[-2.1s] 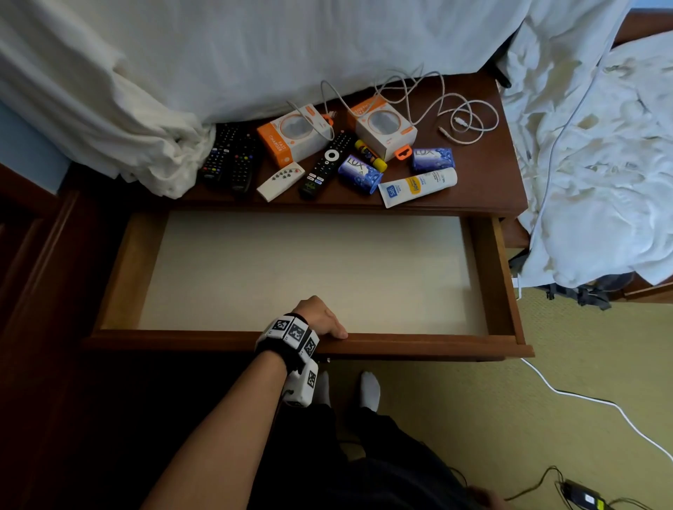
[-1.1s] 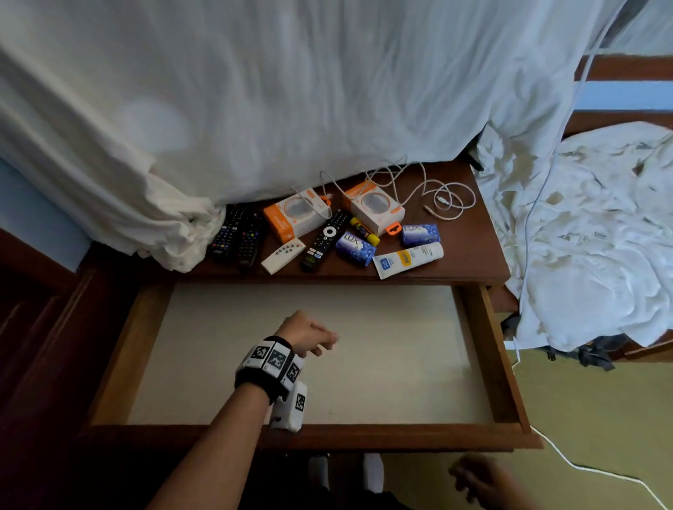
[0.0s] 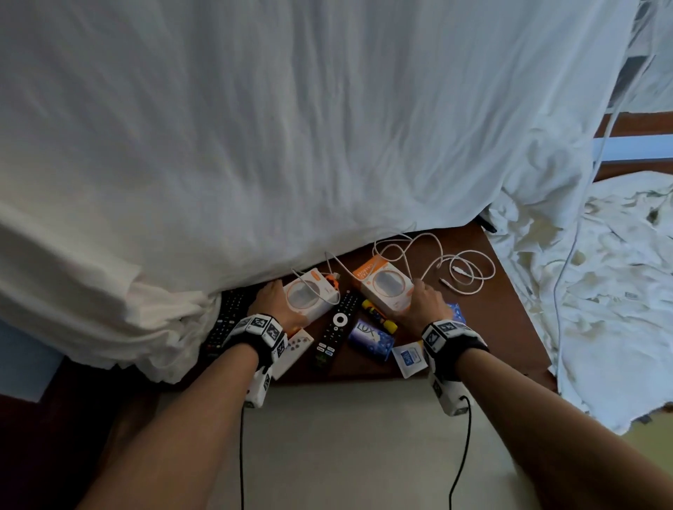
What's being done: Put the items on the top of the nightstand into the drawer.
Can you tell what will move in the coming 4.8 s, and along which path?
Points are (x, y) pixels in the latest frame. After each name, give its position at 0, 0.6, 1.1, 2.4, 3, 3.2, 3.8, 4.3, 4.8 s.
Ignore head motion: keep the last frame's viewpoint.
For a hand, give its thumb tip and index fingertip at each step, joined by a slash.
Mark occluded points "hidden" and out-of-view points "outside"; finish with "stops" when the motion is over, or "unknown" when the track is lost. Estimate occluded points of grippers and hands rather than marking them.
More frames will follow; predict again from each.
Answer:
orange and white charger box: (307, 297) (286, 295) (280, 264) (469, 493) outside outside outside outside outside
orange and white charger box: (384, 284) (393, 282) (411, 280) outside outside outside outside outside outside
left hand: (314, 322)/(285, 291) (299, 301)/(267, 278) (305, 281)/(250, 251) outside/(455, 497) outside outside outside/(451, 506) outside/(450, 501) (388, 356)/(389, 353)
right hand: (381, 312)/(411, 292) (370, 278)/(411, 253) (417, 250)/(431, 255) (525, 493)/(513, 457) (521, 499)/(499, 448) (526, 498)/(493, 455) (523, 489)/(509, 465) (521, 491)/(507, 462) (473, 359)/(468, 361)

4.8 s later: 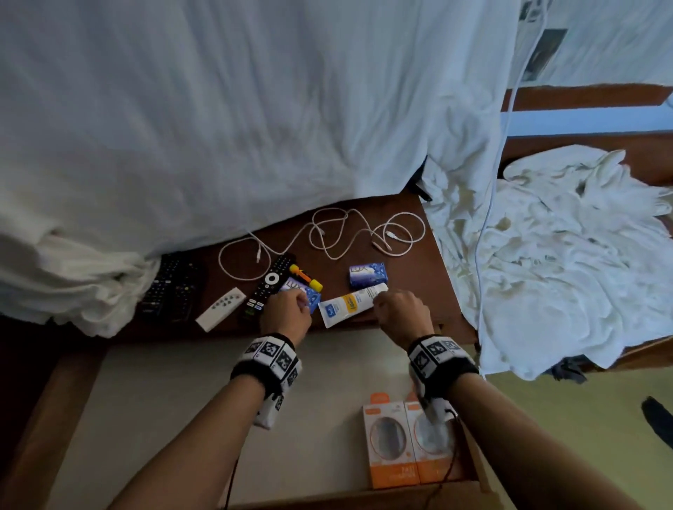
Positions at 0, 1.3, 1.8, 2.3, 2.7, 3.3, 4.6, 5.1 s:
blue Lux soap bar: (303, 293) (301, 287) (324, 362) (338, 459) (351, 474) stops
blue Lux soap bar: (368, 274) (371, 253) (378, 336) (355, 398) (346, 411) (341, 430) (343, 441) (343, 441)
left hand: (305, 305)/(308, 303) (303, 293)/(289, 276) (317, 365)/(317, 356) (332, 470)/(330, 450) (343, 474)/(341, 453) (332, 485)/(332, 458) (309, 400)/(306, 400) (243, 298)/(243, 299)
right hand: (379, 305)/(377, 308) (380, 263)/(382, 249) (389, 333)/(387, 324) (366, 402)/(363, 389) (358, 411)/(352, 398) (355, 421)/(350, 411) (339, 390)/(331, 381) (341, 311)/(335, 294)

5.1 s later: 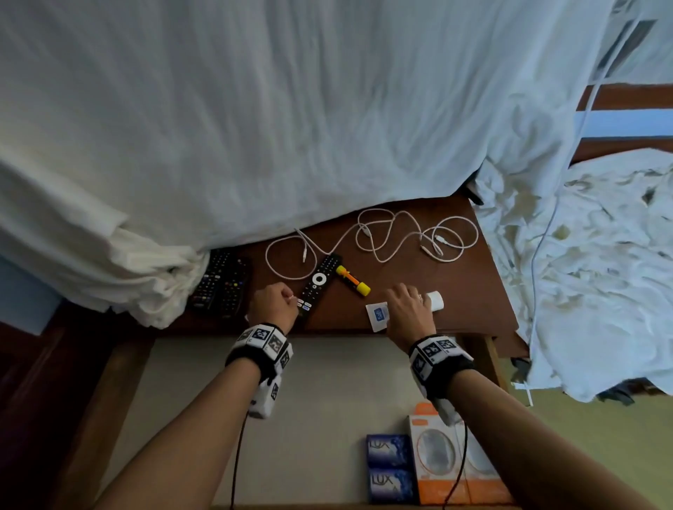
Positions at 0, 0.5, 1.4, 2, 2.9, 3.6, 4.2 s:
white cream tube: (400, 311) (401, 312) (404, 383) (392, 391) (394, 393) (372, 402) (372, 402)
yellow glue stick: (353, 281) (356, 283) (367, 384) (376, 408) (380, 406) (371, 409) (361, 412)
left hand: (294, 298)/(293, 299) (341, 285)/(360, 264) (366, 392)/(365, 383) (378, 410)/(371, 408) (383, 414)/(377, 411) (307, 325)/(305, 330) (207, 296)/(196, 289)
right hand: (392, 318)/(386, 299) (403, 320)/(394, 299) (392, 382)/(403, 363) (381, 392)/(402, 375) (389, 403)/(402, 389) (340, 330)/(339, 328) (317, 304)/(301, 279)

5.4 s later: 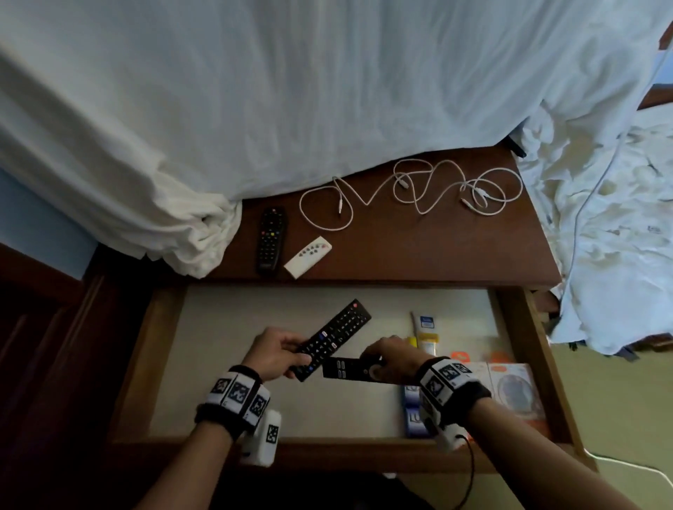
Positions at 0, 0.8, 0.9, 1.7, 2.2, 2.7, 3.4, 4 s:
black remote with white ring: (363, 370) (357, 427) (353, 427) (361, 427) stops
rectangular black remote: (331, 339) (343, 381) (343, 380) (362, 395) stops
rounded black remote: (271, 240) (271, 240) (271, 240) (271, 240) (271, 240) (271, 232) (291, 273) (358, 359)
small white remote: (308, 257) (308, 257) (308, 257) (308, 257) (308, 257) (308, 257) (339, 272) (384, 314)
left hand: (306, 361)/(307, 344) (319, 391)/(321, 374) (319, 392)/(321, 375) (329, 396)/(339, 384) (339, 397)/(341, 385) (284, 250)/(275, 253) (289, 294)/(276, 278) (335, 370)/(343, 347)
right hand: (376, 367)/(362, 361) (372, 420)/(360, 411) (369, 414)/(355, 411) (380, 417)/(378, 416) (383, 412)/(382, 412) (334, 268)/(321, 259) (343, 286)/(346, 268) (394, 318)/(382, 309)

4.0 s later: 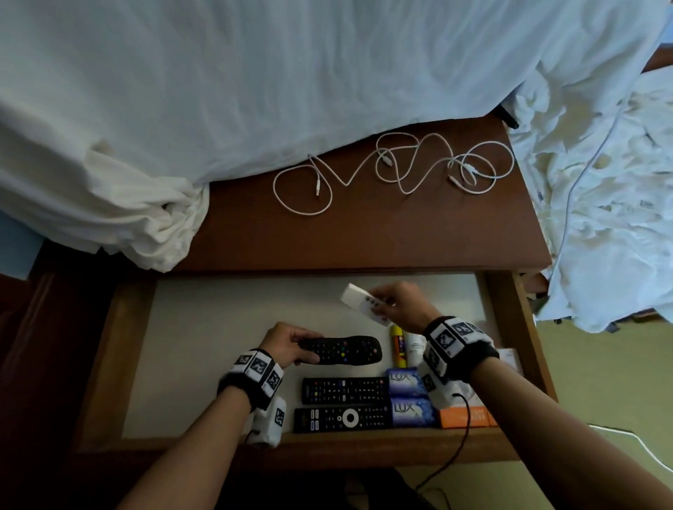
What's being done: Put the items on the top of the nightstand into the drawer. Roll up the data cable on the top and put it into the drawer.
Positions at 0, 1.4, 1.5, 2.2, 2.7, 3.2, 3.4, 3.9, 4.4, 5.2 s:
rounded black remote: (341, 350) (333, 366) (336, 365) hidden hidden hidden hidden hidden hidden hidden
small white remote: (367, 304) (327, 343) (330, 344) (330, 344) hidden hidden hidden hidden hidden hidden
white data cable: (364, 162) (364, 162) (364, 162) (364, 162) (404, 138) (437, 33) outside outside outside hidden
left hand: (316, 363)/(324, 339) (308, 370)/(307, 357) (307, 355)/(304, 347) (334, 191)/(336, 160) (400, 139)/(409, 95) outside outside outside unknown
right hand: (377, 308)/(365, 298) (339, 334)/(334, 324) (341, 323)/(335, 318) (386, 211)/(385, 189) (425, 139)/(431, 134) (524, 87)/(522, 82) (545, 53)/(548, 76) outside unknown

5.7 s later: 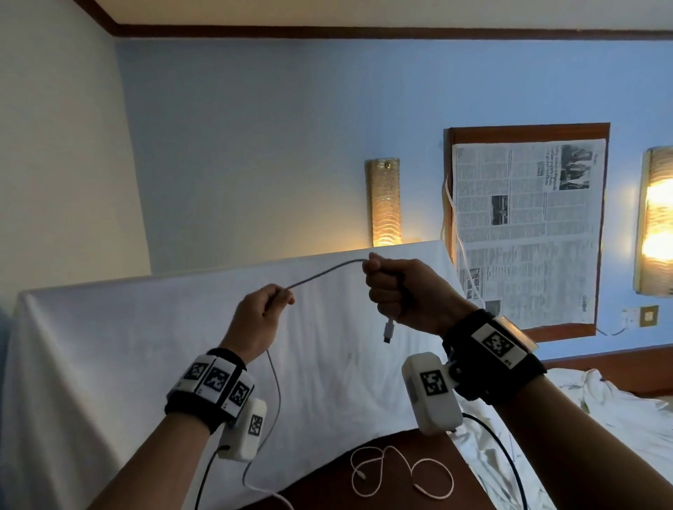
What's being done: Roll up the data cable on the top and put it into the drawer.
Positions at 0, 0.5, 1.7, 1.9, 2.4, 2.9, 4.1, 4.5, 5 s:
white data cable: (316, 276) (378, 323) (377, 280) (382, 287) (361, 286) (380, 262) (373, 292) (395, 269) (379, 283)
left hand: (287, 290)/(291, 305) (377, 342)/(350, 369) (374, 374)/(362, 400) (398, 322)/(376, 349) (348, 249)/(343, 275) (331, 320)/(333, 341) (349, 274)/(338, 298) (365, 350)/(352, 366) (381, 258)/(371, 262)
right hand: (370, 257)/(377, 268) (375, 265)/(363, 281) (399, 236)/(397, 247) (380, 255)/(375, 275) (368, 254)/(361, 274) (398, 230)/(399, 236) (380, 259)/(389, 269) (407, 235)/(405, 250) (383, 250)/(380, 279)

